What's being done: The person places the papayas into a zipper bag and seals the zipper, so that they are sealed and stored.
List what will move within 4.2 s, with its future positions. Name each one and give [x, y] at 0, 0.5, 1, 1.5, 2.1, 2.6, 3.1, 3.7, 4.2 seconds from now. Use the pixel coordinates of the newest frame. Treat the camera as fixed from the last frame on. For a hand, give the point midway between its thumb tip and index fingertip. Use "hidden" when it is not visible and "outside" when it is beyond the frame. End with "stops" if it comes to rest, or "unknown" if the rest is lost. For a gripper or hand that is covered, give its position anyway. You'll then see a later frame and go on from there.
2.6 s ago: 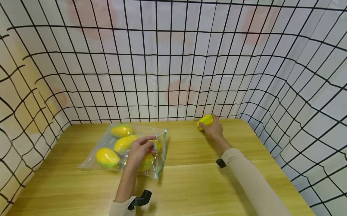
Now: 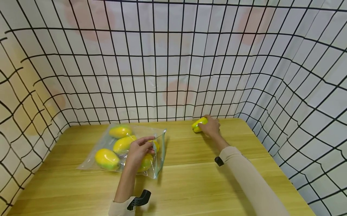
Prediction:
yellow-green papaya: [200, 124] [201, 125] [201, 126] [200, 126] [201, 125] [203, 125] [204, 124] [192, 125] [183, 128]
right hand: [204, 119] [206, 119] [207, 122] [206, 122] [207, 125] [208, 125] [208, 124] [197, 126] [187, 129]

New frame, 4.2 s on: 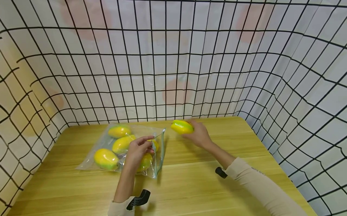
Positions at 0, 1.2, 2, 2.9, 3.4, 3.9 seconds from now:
yellow-green papaya: [182, 127] [167, 151] [165, 156] [165, 157] [163, 158] [159, 158]
right hand: [186, 128] [170, 150] [169, 156] stops

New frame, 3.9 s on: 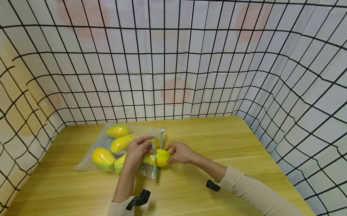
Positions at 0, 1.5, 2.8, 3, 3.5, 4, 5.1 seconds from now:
yellow-green papaya: [158, 158] [148, 158] stops
left hand: [155, 139] [156, 139] [155, 139] [156, 139] [156, 140] [158, 141] [160, 123]
right hand: [168, 156] [158, 154] [158, 156] [158, 155] [159, 153] [166, 147] [171, 142]

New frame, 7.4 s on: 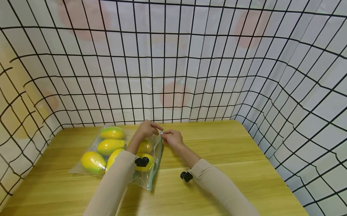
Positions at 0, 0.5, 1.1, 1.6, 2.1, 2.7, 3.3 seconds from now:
left hand: [163, 132] [163, 131] [162, 130] [160, 126] [157, 123] [158, 122] unknown
right hand: [164, 133] [164, 133] [163, 133] [162, 139] [164, 149] [166, 156] unknown

